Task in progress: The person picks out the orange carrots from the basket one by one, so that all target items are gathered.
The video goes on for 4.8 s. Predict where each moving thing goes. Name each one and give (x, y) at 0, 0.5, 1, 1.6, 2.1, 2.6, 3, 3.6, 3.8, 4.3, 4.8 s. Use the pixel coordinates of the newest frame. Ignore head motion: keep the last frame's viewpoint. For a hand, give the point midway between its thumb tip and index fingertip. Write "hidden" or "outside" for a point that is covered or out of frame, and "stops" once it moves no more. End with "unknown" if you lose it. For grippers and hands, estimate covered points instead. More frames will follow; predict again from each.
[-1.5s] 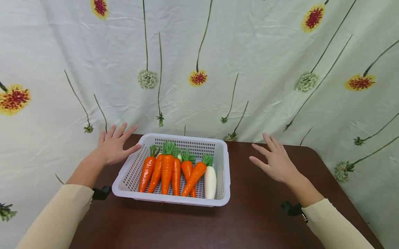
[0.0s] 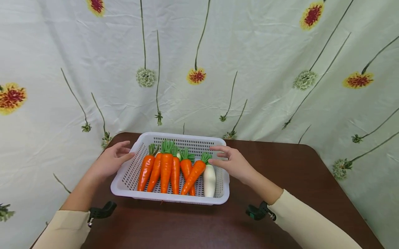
orange toy carrot: (194, 176) (194, 176) (194, 176) (194, 176) (194, 176) (194, 176) (194, 175) (192, 174) (190, 173) (189, 169) (193, 161)
right hand: (201, 155) (192, 154) (187, 161) (187, 164) (186, 165) (187, 166) (186, 165) (184, 163) (182, 161) (181, 156) (186, 147)

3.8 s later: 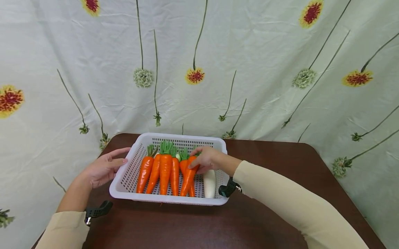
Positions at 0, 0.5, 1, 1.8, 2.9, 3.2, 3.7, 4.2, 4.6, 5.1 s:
orange toy carrot: (190, 174) (188, 170) (193, 162) (209, 154) (236, 156) (240, 159) (241, 167) (241, 174) (240, 175) (238, 177)
right hand: (181, 162) (180, 156) (185, 148) (202, 140) (229, 143) (233, 146) (234, 154) (233, 161) (232, 164) (230, 166)

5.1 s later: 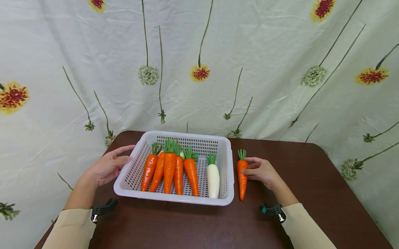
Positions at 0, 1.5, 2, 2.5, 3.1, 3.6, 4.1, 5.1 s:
right hand: (235, 165) (238, 162) (234, 158) (223, 156) (208, 155) (197, 152) (187, 152) (179, 158)

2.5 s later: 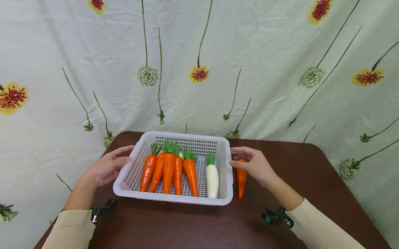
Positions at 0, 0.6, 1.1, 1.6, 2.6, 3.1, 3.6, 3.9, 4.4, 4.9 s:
right hand: (222, 156) (207, 156) (196, 152) (186, 152) (178, 158) (178, 162) (177, 166) (178, 166) (179, 165) (183, 161)

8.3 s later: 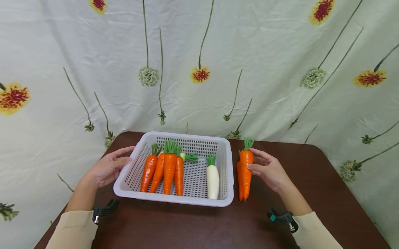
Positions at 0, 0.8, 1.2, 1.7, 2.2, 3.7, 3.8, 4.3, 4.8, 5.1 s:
orange toy carrot: (246, 171) (255, 177) stops
right hand: (240, 157) (248, 164) (248, 166) stops

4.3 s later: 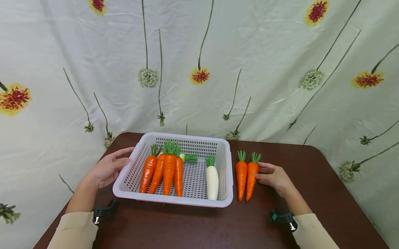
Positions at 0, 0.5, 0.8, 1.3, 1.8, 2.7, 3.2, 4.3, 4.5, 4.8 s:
right hand: (247, 169) (246, 168) (247, 168) (244, 158) (229, 156) (201, 156) (185, 155) (161, 160) stops

